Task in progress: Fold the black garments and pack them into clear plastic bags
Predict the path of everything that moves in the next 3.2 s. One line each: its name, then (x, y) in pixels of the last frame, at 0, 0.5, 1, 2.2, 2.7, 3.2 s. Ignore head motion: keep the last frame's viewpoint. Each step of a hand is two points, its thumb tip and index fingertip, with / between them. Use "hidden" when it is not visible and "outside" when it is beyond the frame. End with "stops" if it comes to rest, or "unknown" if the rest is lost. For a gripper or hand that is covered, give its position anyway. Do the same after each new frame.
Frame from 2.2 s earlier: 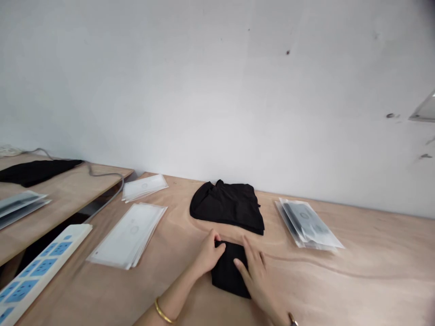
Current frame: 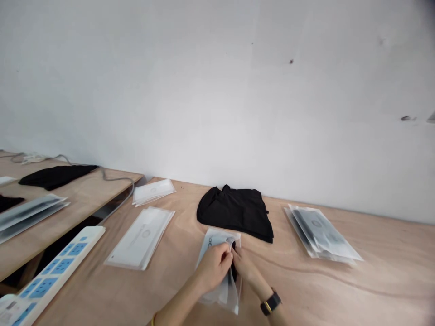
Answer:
folded black garment: (231, 267) (222, 265) (227, 268) (225, 253) (293, 215) (329, 225)
clear plastic bag with logo: (218, 268) (217, 266) (221, 271) (223, 252) (293, 217) (331, 227)
left hand: (231, 253)/(228, 264) (238, 310)/(230, 316) (244, 324)/outside (229, 269)/(226, 237) (208, 243)/(208, 225) (205, 224)/(210, 220)
right hand: (226, 246)/(227, 256) (236, 305)/(237, 317) (244, 271)/(246, 284) (233, 260)/(232, 239) (309, 234)/(312, 239) unknown

